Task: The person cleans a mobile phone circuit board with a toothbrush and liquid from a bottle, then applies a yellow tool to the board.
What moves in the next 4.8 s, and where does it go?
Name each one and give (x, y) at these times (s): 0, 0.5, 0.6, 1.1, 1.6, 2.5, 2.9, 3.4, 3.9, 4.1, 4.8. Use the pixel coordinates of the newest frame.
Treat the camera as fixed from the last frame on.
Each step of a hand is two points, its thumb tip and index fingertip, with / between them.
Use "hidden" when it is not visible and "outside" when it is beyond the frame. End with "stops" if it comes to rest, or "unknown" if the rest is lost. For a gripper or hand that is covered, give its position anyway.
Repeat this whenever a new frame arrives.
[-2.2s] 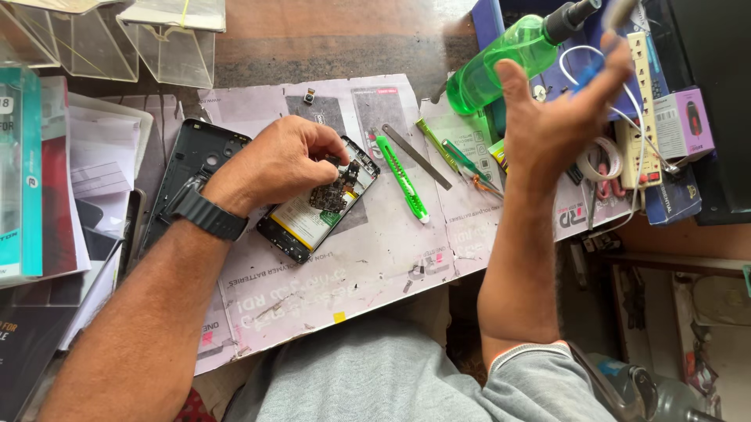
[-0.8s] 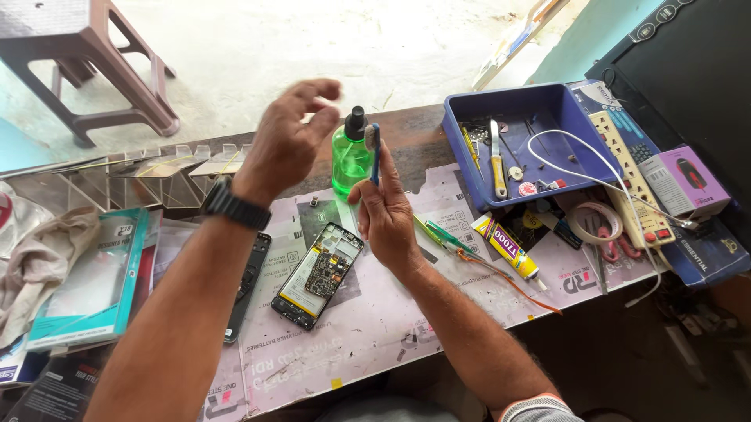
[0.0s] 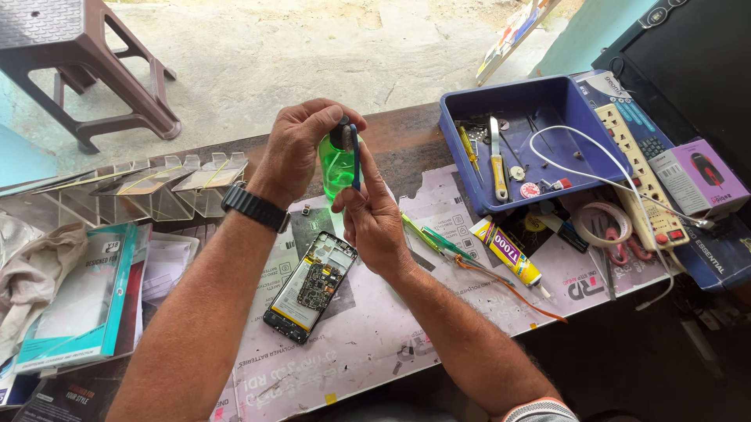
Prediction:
blue toothbrush: (356, 158) (358, 162) (357, 163) (357, 203) (355, 210) (358, 226) (359, 222) (357, 222) (364, 226) (358, 224) (356, 226)
left hand: (338, 111)/(356, 124) (341, 117)/(358, 127) (346, 117)/(361, 126) (301, 206)/(300, 188) (325, 253)/(305, 233) (305, 267)/(287, 255) (310, 214)/(291, 211) (309, 213)/(301, 211) (307, 206)/(310, 209) (314, 217)/(310, 215) (304, 215)/(307, 212)
right hand: (347, 191)/(363, 143) (345, 192)/(366, 146) (346, 189)/(367, 145) (365, 193)/(352, 159) (366, 228)/(352, 201) (371, 244)/(356, 217) (373, 240)/(357, 213) (368, 238)/(353, 213) (372, 240)/(357, 216) (367, 240)/(354, 216) (366, 244)/(352, 218)

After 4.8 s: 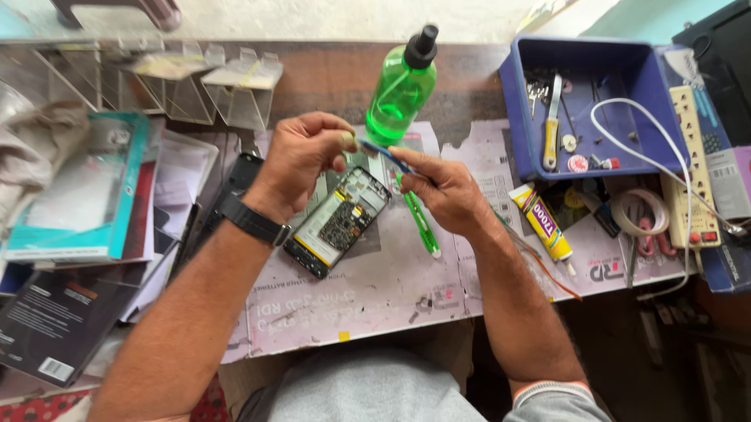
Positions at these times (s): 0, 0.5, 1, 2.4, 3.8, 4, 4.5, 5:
blue toothbrush: (395, 161) (380, 152) (394, 152) (401, 150) (387, 154) (383, 157) (390, 150) (384, 160)
tiny phone camera module: (356, 143) (345, 137) (334, 130) (337, 143) (335, 134) (335, 137) (338, 136) (335, 142)
left hand: (347, 137)/(350, 134) (339, 145)/(346, 143) (344, 144)/(353, 145) (344, 150)/(352, 152) stops

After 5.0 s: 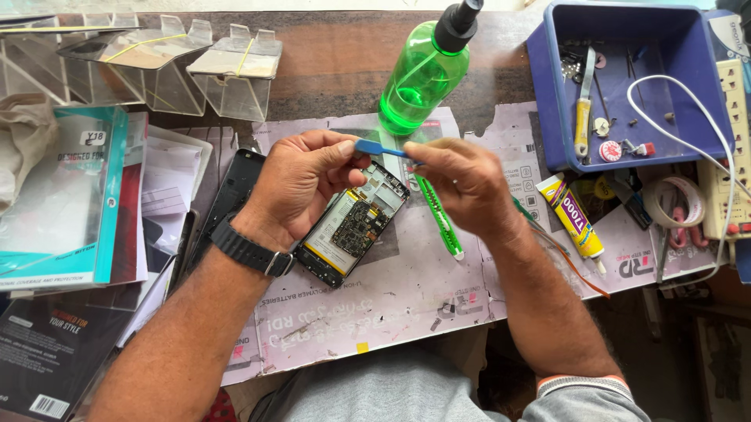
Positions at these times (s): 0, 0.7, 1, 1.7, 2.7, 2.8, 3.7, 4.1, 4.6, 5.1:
blue toothbrush: (398, 154) (398, 147) (407, 144) (398, 147) (395, 145) (402, 144) (405, 145) (402, 147) (432, 131) (430, 133)
left hand: (345, 142)/(355, 145) (344, 140)/(354, 143) (341, 139)/(351, 143) (341, 139)/(351, 142) (342, 140)/(353, 140) (341, 139)/(351, 140) (349, 141)/(356, 139) (345, 139)/(356, 138) (357, 146)/(314, 94) (367, 155)/(323, 105)
right hand: (418, 164)/(410, 143) (417, 165)/(410, 144) (418, 161)/(412, 140) (417, 161)/(411, 139) (413, 163)/(407, 142) (415, 161)/(409, 140) (419, 161)/(416, 137) (417, 161)/(413, 138) (435, 148)/(437, 125) (434, 151)/(433, 127)

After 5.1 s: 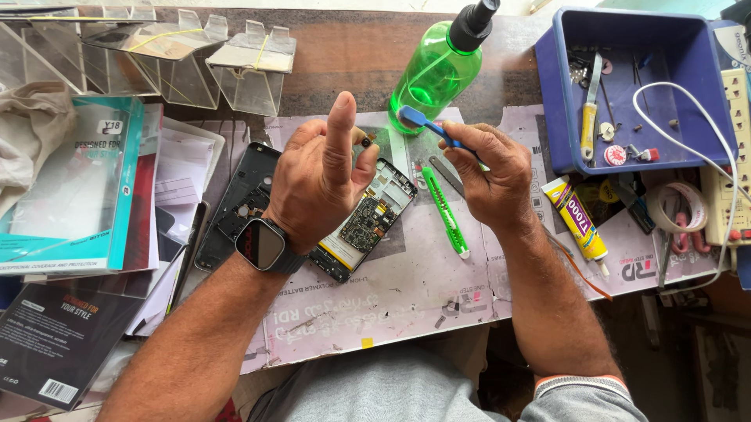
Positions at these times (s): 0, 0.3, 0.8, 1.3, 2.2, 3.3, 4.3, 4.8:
blue toothbrush: (441, 131) (441, 131) (413, 145) (410, 142) (408, 145) (408, 143) (420, 138) (412, 140)
left hand: (377, 153)/(338, 101) (372, 143)/(351, 93) (365, 140)/(378, 134) (361, 133)/(372, 128) (359, 137)/(370, 130) (359, 138)/(370, 134) (356, 137)/(367, 133) (353, 137)/(365, 132)
right hand: (444, 150)/(444, 126) (444, 150)/(444, 126) (427, 162)/(424, 139) (423, 160)/(418, 136) (422, 160)/(417, 140) (425, 158)/(421, 137) (429, 152)/(425, 134) (424, 155)/(420, 137)

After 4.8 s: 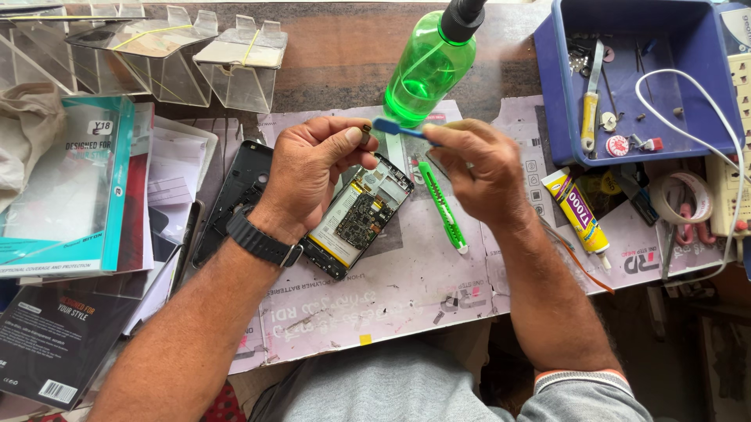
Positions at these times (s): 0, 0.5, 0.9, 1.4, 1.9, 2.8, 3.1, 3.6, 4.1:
blue toothbrush: (417, 135) (437, 124) (421, 134) (414, 138) (404, 142) stops
left hand: (356, 131)/(369, 127) (352, 131)/(366, 127) (352, 130)/(366, 127) (356, 132)/(369, 128) (361, 134)/(375, 131) (366, 138)/(379, 134) (370, 143)/(380, 139) (362, 136)/(374, 130) (364, 139)/(377, 135)
right hand: (429, 150)/(425, 131) (439, 143)/(440, 118) (430, 153)/(429, 129) (429, 153)/(426, 134) (425, 155)/(419, 138) stops

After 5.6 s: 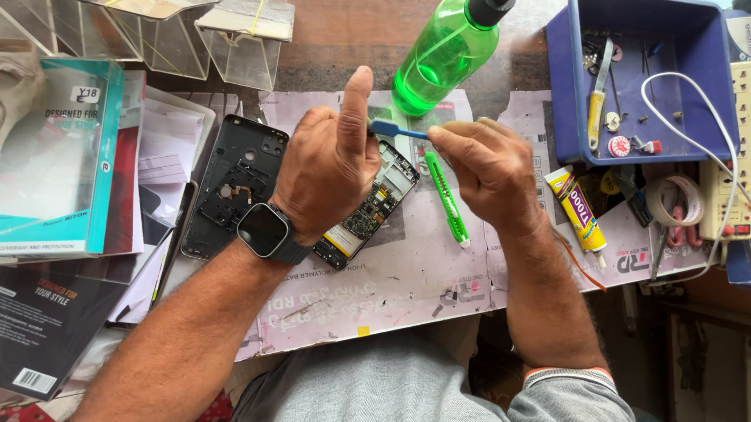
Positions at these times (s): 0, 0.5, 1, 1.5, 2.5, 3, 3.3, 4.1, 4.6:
blue toothbrush: (414, 135) (406, 142) (480, 136) (472, 133) (451, 125) (467, 128) (468, 127) (416, 124) (412, 128)
tiny phone camera module: hidden hidden (394, 147) (411, 152) (387, 134) (406, 161) (410, 166) (373, 124) hidden
left hand: (369, 137)/(356, 73) (364, 142)/(360, 74) (384, 148)/(390, 96) (403, 170)/(408, 142) (384, 145)/(383, 135) (400, 168)/(403, 157) (404, 179)/(408, 157) (376, 126)/(374, 116) (373, 127)/(374, 118)
right hand: (434, 146)/(429, 135) (434, 148)/(421, 139) (438, 146)/(445, 113) (422, 154)/(424, 134) (457, 144)/(467, 124) (423, 159)/(423, 127) (425, 159)/(423, 135) (435, 143)/(435, 122) (436, 138)/(435, 119)

